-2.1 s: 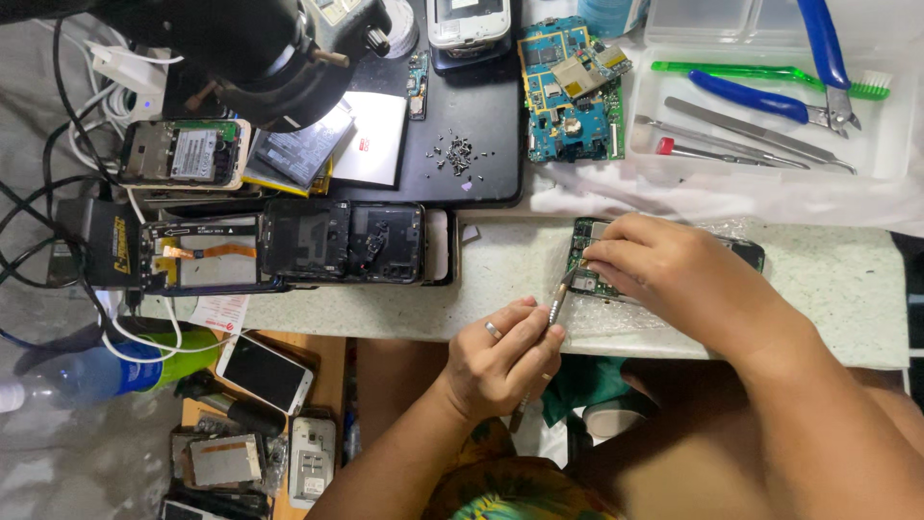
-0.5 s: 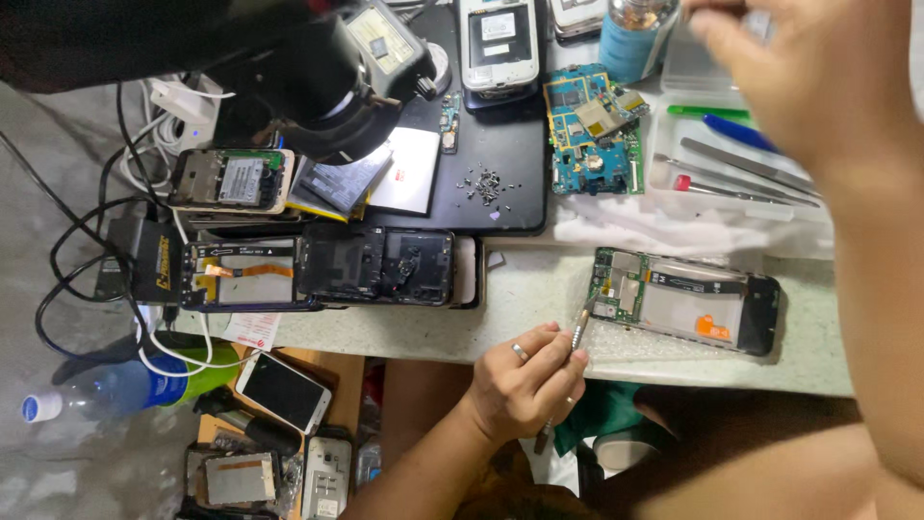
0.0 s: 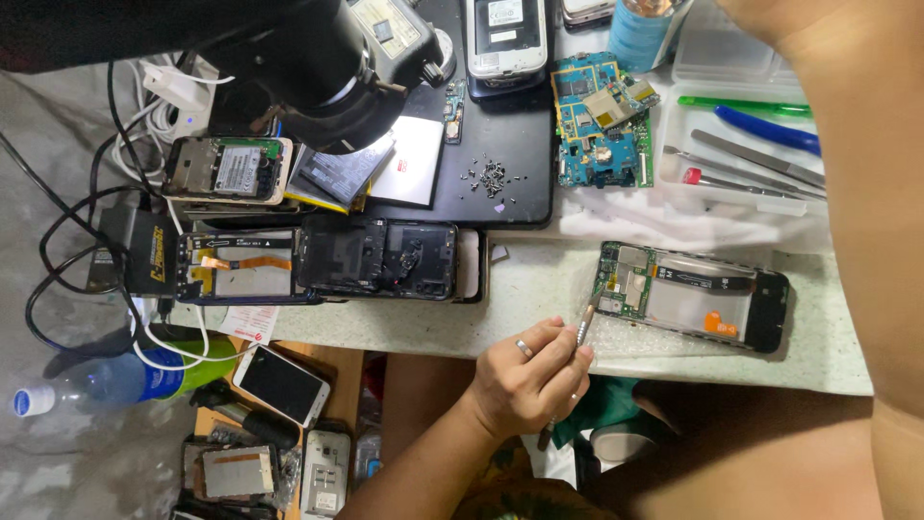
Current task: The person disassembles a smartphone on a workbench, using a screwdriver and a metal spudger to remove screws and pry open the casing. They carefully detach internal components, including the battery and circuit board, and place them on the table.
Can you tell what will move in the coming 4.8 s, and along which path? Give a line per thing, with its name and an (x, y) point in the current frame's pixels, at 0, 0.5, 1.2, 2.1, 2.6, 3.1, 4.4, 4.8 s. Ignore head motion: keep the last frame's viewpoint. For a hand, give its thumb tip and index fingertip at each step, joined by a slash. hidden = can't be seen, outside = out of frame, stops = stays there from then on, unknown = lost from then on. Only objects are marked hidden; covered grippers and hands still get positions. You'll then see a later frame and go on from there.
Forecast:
opened smartphone with green circuit board: (690, 296) (690, 296) (693, 287) (690, 283) (690, 283) (682, 297) (657, 314) (649, 316)
metal craft knife with ribbed grip: (576, 350) (568, 347) (570, 350) (572, 348) (569, 346) (567, 344) (584, 368) (585, 376)
bubble wrap sheet: (679, 318) (679, 318) (679, 318) (679, 318) (679, 318) (679, 318) (613, 297) (624, 307)

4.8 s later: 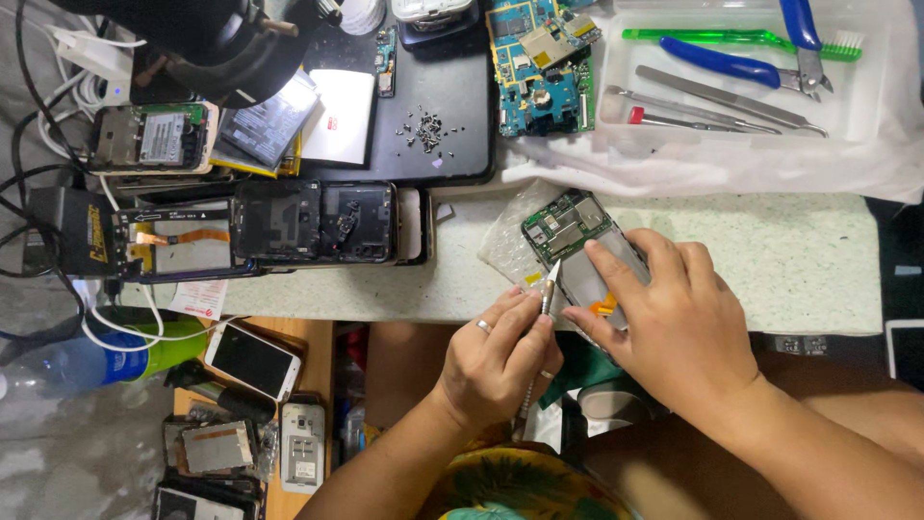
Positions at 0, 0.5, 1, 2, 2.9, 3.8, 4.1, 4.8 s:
metal craft knife with ribbed grip: (539, 339) (543, 332) (526, 324) (721, 133) stops
flat-tipped metal spudger: (694, 111) (694, 111) (694, 111) (694, 111) hidden (482, 191) (497, 316) (530, 329)
left hand: (550, 330)/(544, 315) (554, 335)/(546, 316) (538, 325)/(538, 311) (783, 42)/(777, 39) (698, 70)/(708, 66) (519, 190)/(529, 175) (513, 328)/(513, 318) (539, 340)/(542, 311)
right hand: (577, 317)/(596, 249) (577, 323)/(597, 249) (576, 322)/(596, 249) (604, 322)/(600, 251) (606, 316)/(599, 246) (600, 314)/(595, 243) (608, 313)/(593, 245) (572, 326)/(585, 253)

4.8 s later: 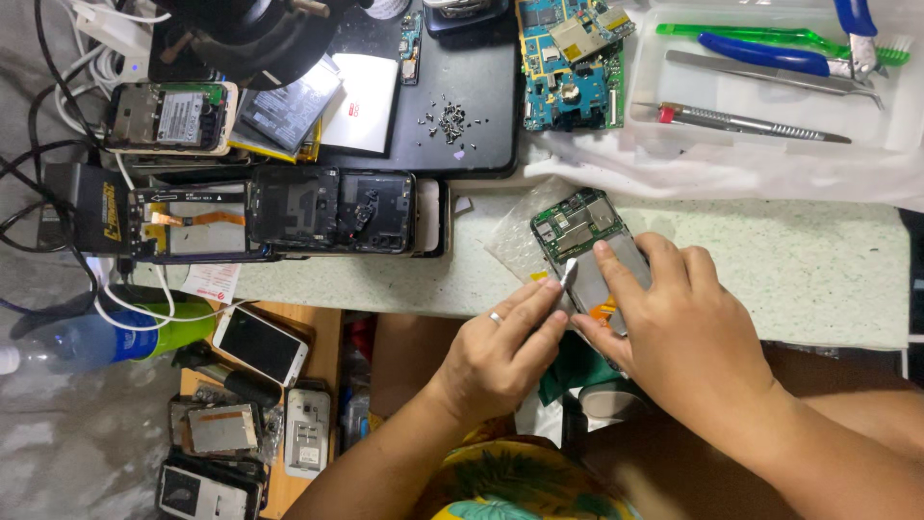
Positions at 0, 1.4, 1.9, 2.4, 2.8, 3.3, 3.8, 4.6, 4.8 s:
opened smartphone with green circuit board: (608, 276) (604, 280) (620, 272) (653, 262) (654, 263) stops
flat-tipped metal spudger: (541, 325) (532, 330) (545, 325) (538, 318) (535, 305) stops
bubble wrap sheet: (560, 260) (560, 260) (574, 258) (632, 267) (640, 264) stops
left hand: (551, 337)/(557, 307) (547, 333)/(549, 315) (554, 330)/(558, 312) (548, 312)/(550, 296) (547, 295)/(549, 274) stops
right hand: (585, 323)/(604, 249) (590, 326)/(604, 255) (612, 323)/(618, 250) (668, 309)/(672, 205) (675, 313)/(673, 209) (682, 315)/(661, 217) stops

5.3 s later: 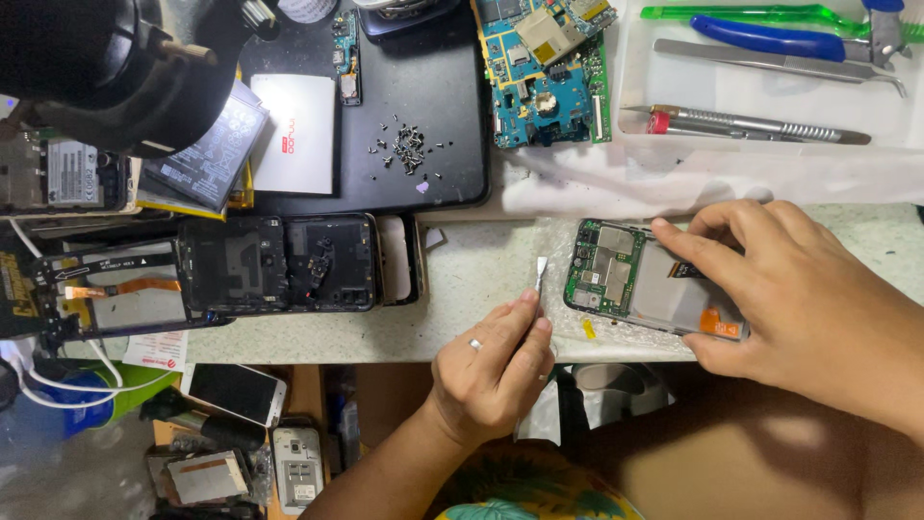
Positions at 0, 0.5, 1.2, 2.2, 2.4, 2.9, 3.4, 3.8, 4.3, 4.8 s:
opened smartphone with green circuit board: (663, 285) (664, 284) (662, 285) (661, 282) (659, 282) (672, 294) (674, 313) (678, 320) (668, 334) (653, 296)
left hand: (542, 334)/(541, 317) (543, 334)/(543, 317) (543, 334)/(543, 317) (542, 333)/(541, 316) (544, 330)/(543, 316) (549, 331)/(546, 317) (548, 330)/(547, 319) (546, 332)/(548, 319) (548, 333)/(548, 320) (542, 353)/(538, 329)
right hand: (708, 335)/(666, 227) (709, 332)/(666, 225) (709, 332)/(664, 228) (703, 332)/(659, 223) (702, 328)/(663, 223) (694, 343)/(676, 255) (711, 358)/(670, 291) (705, 362)/(666, 302) (684, 366)/(654, 318) (679, 282)/(674, 227)

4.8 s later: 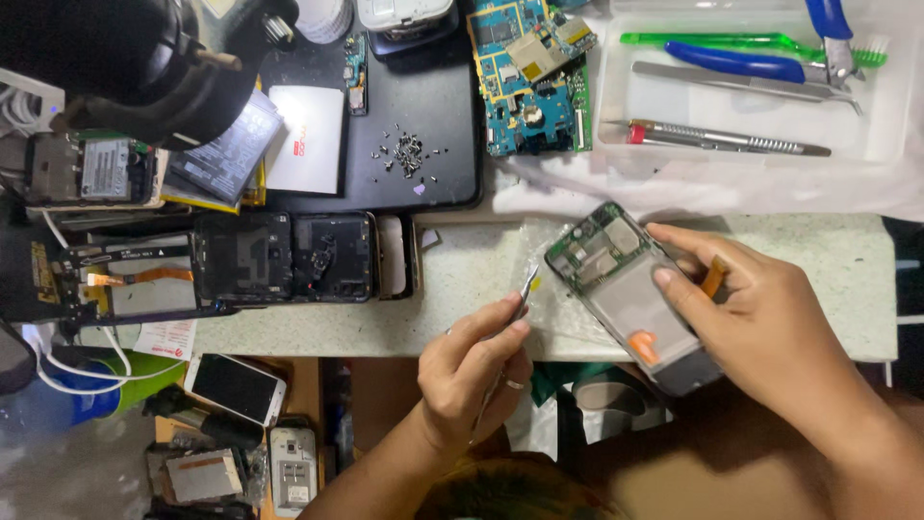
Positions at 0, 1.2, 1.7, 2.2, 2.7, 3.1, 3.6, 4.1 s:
opened smartphone with green circuit board: (635, 298) (601, 308) (602, 303) (605, 303) (604, 305) (604, 302) (603, 300) (612, 301)
flat-tipped metal spudger: (502, 350) (585, 344) (596, 346) (599, 348) (593, 351) (598, 352) (597, 350) (509, 318)
left hand: (528, 346)/(524, 321) (602, 346)/(605, 325) (614, 343)/(608, 328) (621, 340)/(614, 325) (610, 342)/(606, 333) (620, 343)/(609, 328) (617, 354)/(607, 333) (549, 299)/(543, 291)
right hand: (659, 284)/(655, 233) (626, 289)/(615, 235) (629, 287)/(620, 230) (629, 286)/(621, 229) (627, 289)/(619, 231) (627, 290)/(617, 231) (625, 283)/(616, 227) (641, 285)/(633, 225)

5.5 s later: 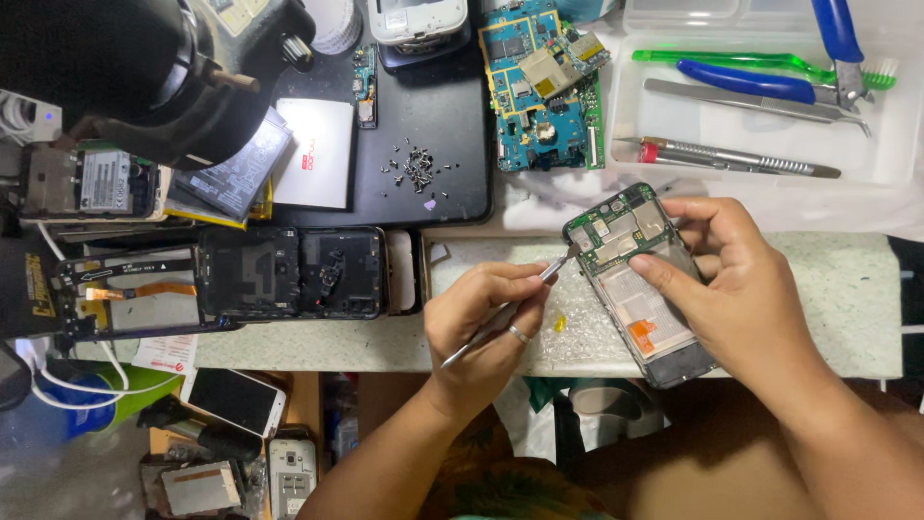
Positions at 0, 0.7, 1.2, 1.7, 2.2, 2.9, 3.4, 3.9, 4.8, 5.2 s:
opened smartphone with green circuit board: (642, 285) (640, 299) (642, 300) (648, 304) (642, 300) (648, 307) (650, 302) (645, 302) (625, 297) (613, 300)
flat-tipped metal spudger: (508, 308) (503, 306) (499, 308) (498, 304) (510, 318) (500, 309) (481, 307) (491, 308) (504, 298) (502, 308)
left hand: (544, 297)/(535, 284) (540, 297)/(528, 286) (539, 303)/(527, 292) (532, 302)/(521, 294) (543, 305)/(531, 300) (539, 305)/(525, 295) (513, 297)/(504, 276) (526, 302)/(521, 281) (517, 311)/(519, 290) (507, 307)/(517, 276)
right hand: (640, 264)/(662, 209) (634, 277)/(648, 208) (636, 280)/(647, 211) (640, 283)/(651, 212) (637, 280)/(648, 210) (640, 282)/(643, 214) (645, 277)/(655, 210) (639, 276)/(650, 214) (593, 337)/(611, 229) (581, 330)/(587, 223)

